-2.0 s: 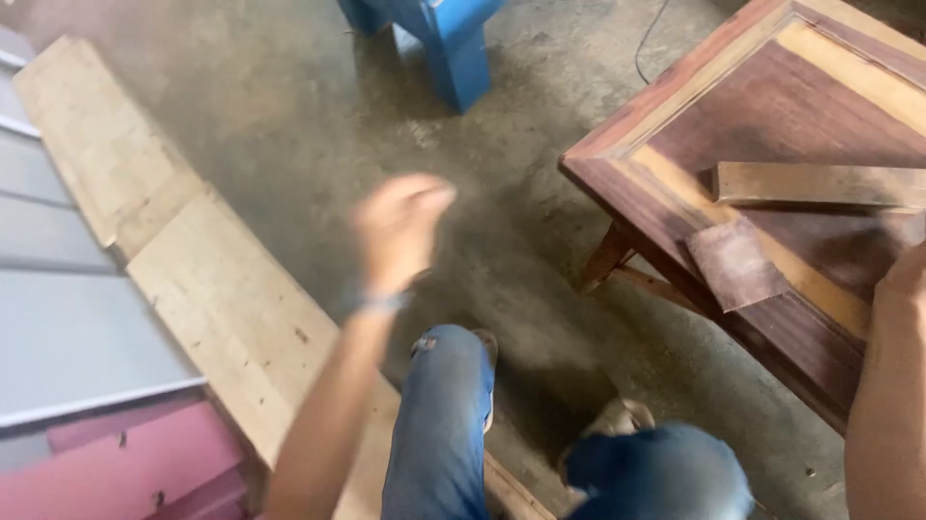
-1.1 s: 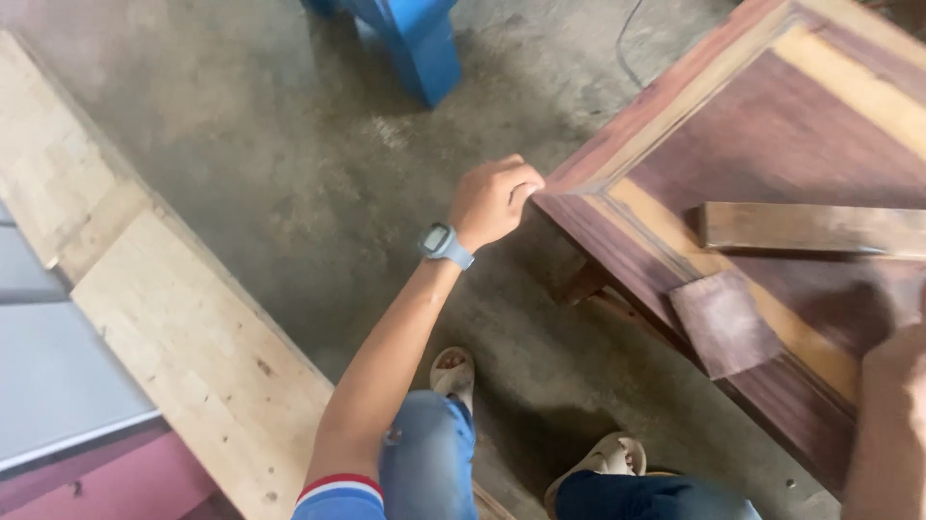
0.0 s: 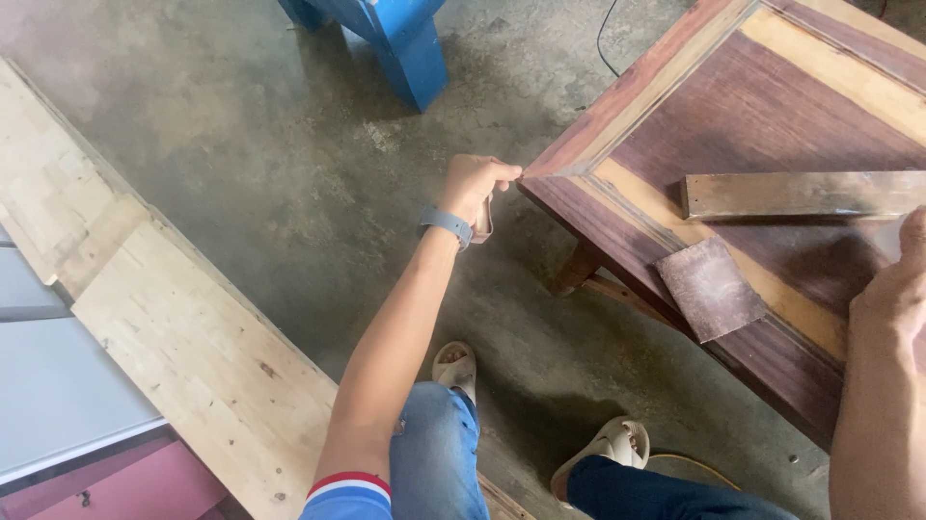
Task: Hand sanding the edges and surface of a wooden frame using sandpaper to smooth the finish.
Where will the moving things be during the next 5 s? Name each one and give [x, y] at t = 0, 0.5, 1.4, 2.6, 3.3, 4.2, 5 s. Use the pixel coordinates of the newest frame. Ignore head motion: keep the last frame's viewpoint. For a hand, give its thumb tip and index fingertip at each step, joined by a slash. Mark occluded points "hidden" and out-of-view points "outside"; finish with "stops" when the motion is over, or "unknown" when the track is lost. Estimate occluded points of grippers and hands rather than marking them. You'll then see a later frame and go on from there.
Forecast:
small folded piece of sandpaper: [485, 218] [494, 224] [492, 268] [589, 196] [537, 175] [529, 162] [525, 166]
white plastic glue bottle: hidden [887, 233] outside [922, 254] stops
left hand: [517, 172]/[502, 185] [519, 172]/[509, 181] [450, 210]/[483, 227] [496, 198]/[506, 198] [527, 199]/[532, 186] [520, 204]/[530, 185] [518, 206]/[528, 185]
right hand: [922, 212]/[897, 206] [922, 208]/[901, 195] [916, 244]/outside [581, 215]/[595, 196] [538, 179]/[542, 164] [537, 176]/[529, 155] [527, 183]/[525, 163]

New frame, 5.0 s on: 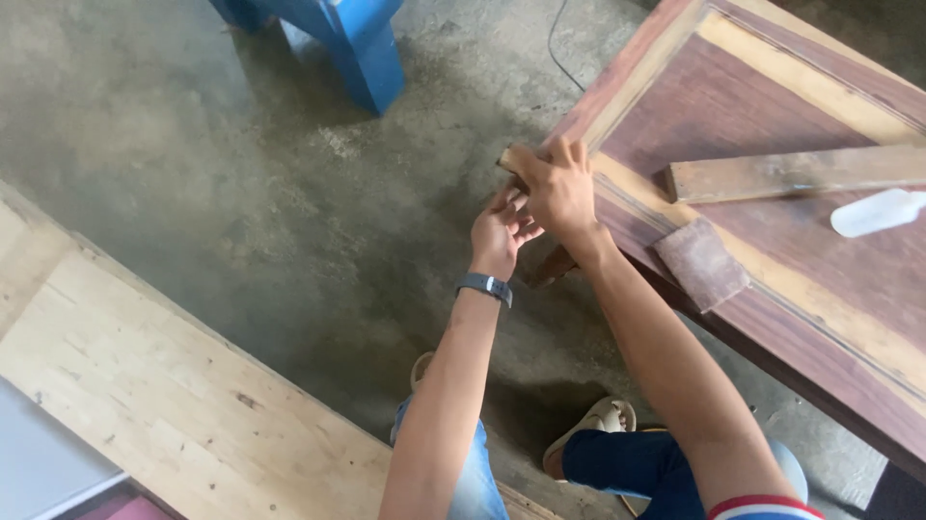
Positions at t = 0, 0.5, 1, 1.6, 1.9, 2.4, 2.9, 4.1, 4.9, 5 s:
small folded piece of sandpaper: [518, 162] [520, 176] [539, 185] [536, 185] [542, 186] [553, 199] [550, 227] [499, 176] [501, 179] [498, 190]
left hand: [512, 202]/[518, 180] [523, 204]/[526, 187] [510, 202]/[517, 183] [484, 205]/[488, 190] [480, 203]/[487, 191] [500, 206]/[512, 207] [555, 226]/[537, 228] [507, 169]/[500, 173] [503, 177]/[493, 172] [507, 181]/[497, 175]
right hand: [521, 179]/[518, 159] [537, 189]/[521, 173] [547, 195]/[533, 175] [538, 199]/[529, 181] [550, 207]/[538, 185] [568, 220]/[549, 195] [560, 303]/[558, 255] [783, 271]/[799, 244] stops

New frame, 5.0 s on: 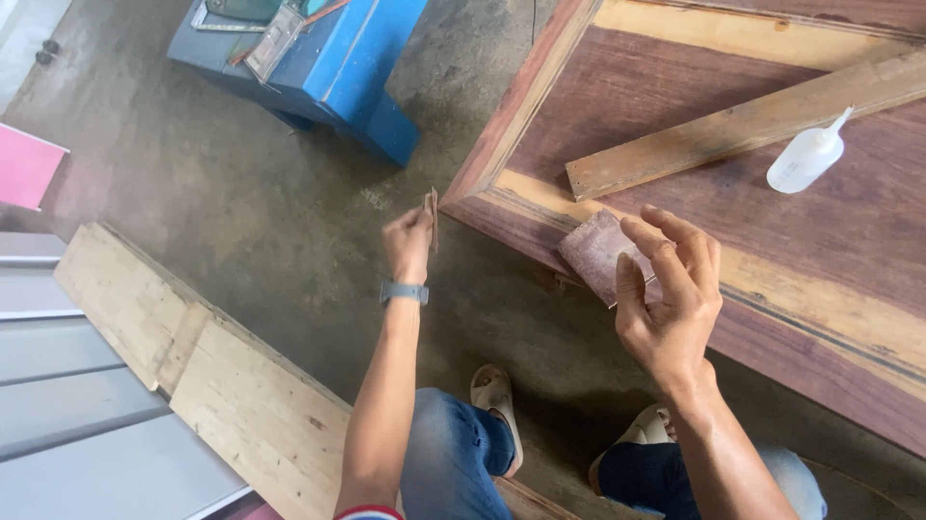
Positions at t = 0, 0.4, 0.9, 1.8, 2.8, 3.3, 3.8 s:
small folded piece of sandpaper: [433, 217] [436, 211] [435, 193] [435, 200] [435, 217] [433, 186] [436, 217]
right hand: [628, 255]/[622, 226] [613, 262]/[603, 230] [604, 265]/[594, 236] [598, 265]/[587, 236] [592, 266]/[582, 238] [598, 268]/[587, 235] [595, 265]/[587, 232]

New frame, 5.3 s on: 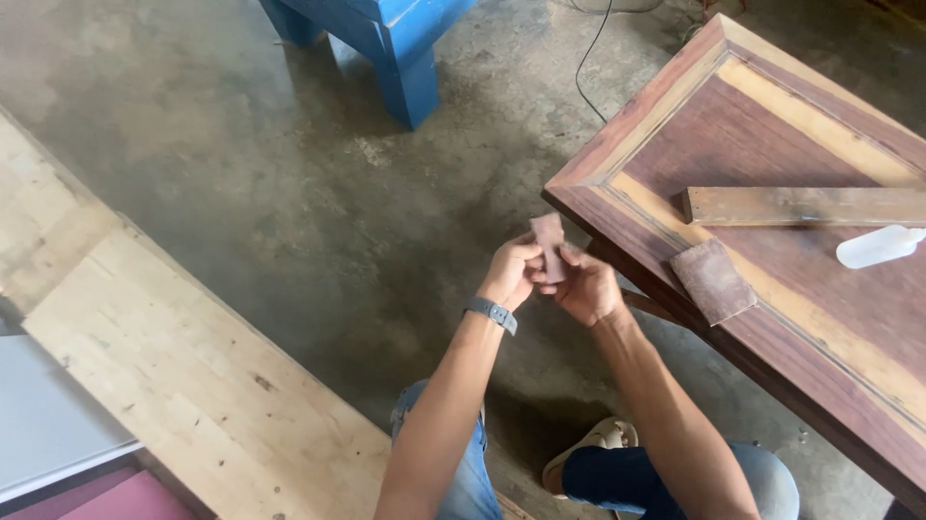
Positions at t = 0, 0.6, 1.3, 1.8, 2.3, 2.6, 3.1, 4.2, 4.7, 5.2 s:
small folded piece of sandpaper: [550, 246] [588, 169] [549, 188] [543, 195] [556, 187] [555, 139] [615, 288] [520, 203] [537, 194] [534, 178]
left hand: [555, 247]/[555, 234] [541, 227]/[533, 200] [606, 225]/[589, 221] [603, 220]/[597, 221] [604, 214]/[577, 217] [602, 213]/[544, 192] [574, 227]/[549, 208] [525, 185]/[510, 168] [538, 183]/[529, 168] [537, 168]/[531, 155]
right hand: [569, 245]/[549, 250] [593, 177]/[585, 155] [557, 197]/[533, 198] [571, 216]/[531, 199] [578, 177]/[537, 182] [577, 132]/[565, 141] [627, 301]/[613, 294] [734, 311]/[724, 297] [748, 269]/[738, 269] [738, 270]/[732, 268]

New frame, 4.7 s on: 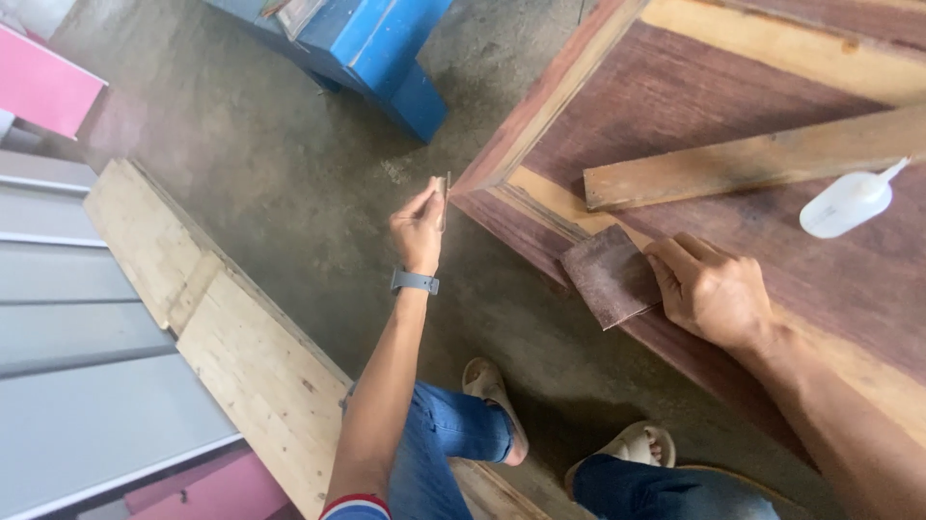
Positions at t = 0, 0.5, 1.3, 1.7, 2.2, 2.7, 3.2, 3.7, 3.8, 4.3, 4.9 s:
small folded piece of sandpaper: [444, 201] [443, 185] [447, 177] [447, 181] [449, 175] [449, 211] [460, 206] [464, 201] [462, 198] [454, 200] [452, 200]
left hand: [437, 191]/[434, 177] [442, 175]/[436, 163] [439, 175]/[435, 164] [448, 178]/[442, 167] [446, 172]/[440, 161] [442, 192]/[448, 196] [449, 196]/[458, 196] [452, 199]/[451, 188] [451, 200]/[452, 190] [445, 191]/[452, 183] [445, 191]/[454, 199]
right hand: [657, 253]/[650, 253] [648, 255]/[645, 253] [646, 255]/[650, 249] [646, 254]/[646, 246] [648, 254]/[649, 242] [679, 257]/[682, 237] [699, 243]/[701, 225] [698, 249]/[693, 231] [692, 248]/[692, 230] [678, 249]/[681, 232] [676, 247]/[678, 229]

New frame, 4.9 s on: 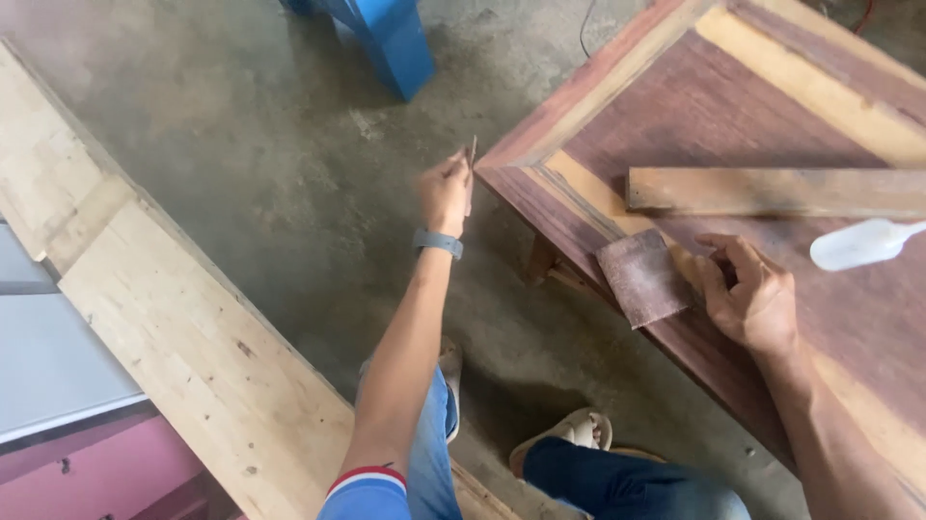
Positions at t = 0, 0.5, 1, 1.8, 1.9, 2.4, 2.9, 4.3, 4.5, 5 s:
small folded piece of sandpaper: [470, 172] [464, 177] [492, 159] [494, 172] [486, 157] [505, 136] [399, 191] [444, 200] [480, 198] [540, 203]
left hand: [465, 161]/[472, 171] [459, 167]/[462, 155] [485, 160]/[493, 148] [485, 171]/[495, 151] [495, 162]/[499, 151] [502, 149]/[514, 127] [398, 193]/[402, 181] [438, 211]/[436, 157] [474, 208]/[469, 180] [514, 225]/[514, 201]
right hand: [701, 259]/[706, 243] [702, 263]/[706, 243] [705, 266]/[710, 248] [704, 265]/[710, 249] [705, 266]/[709, 249] [707, 267]/[711, 248] [710, 266]/[710, 244] [497, 279]/[485, 275] [498, 252]/[492, 244] [537, 215]/[554, 194]

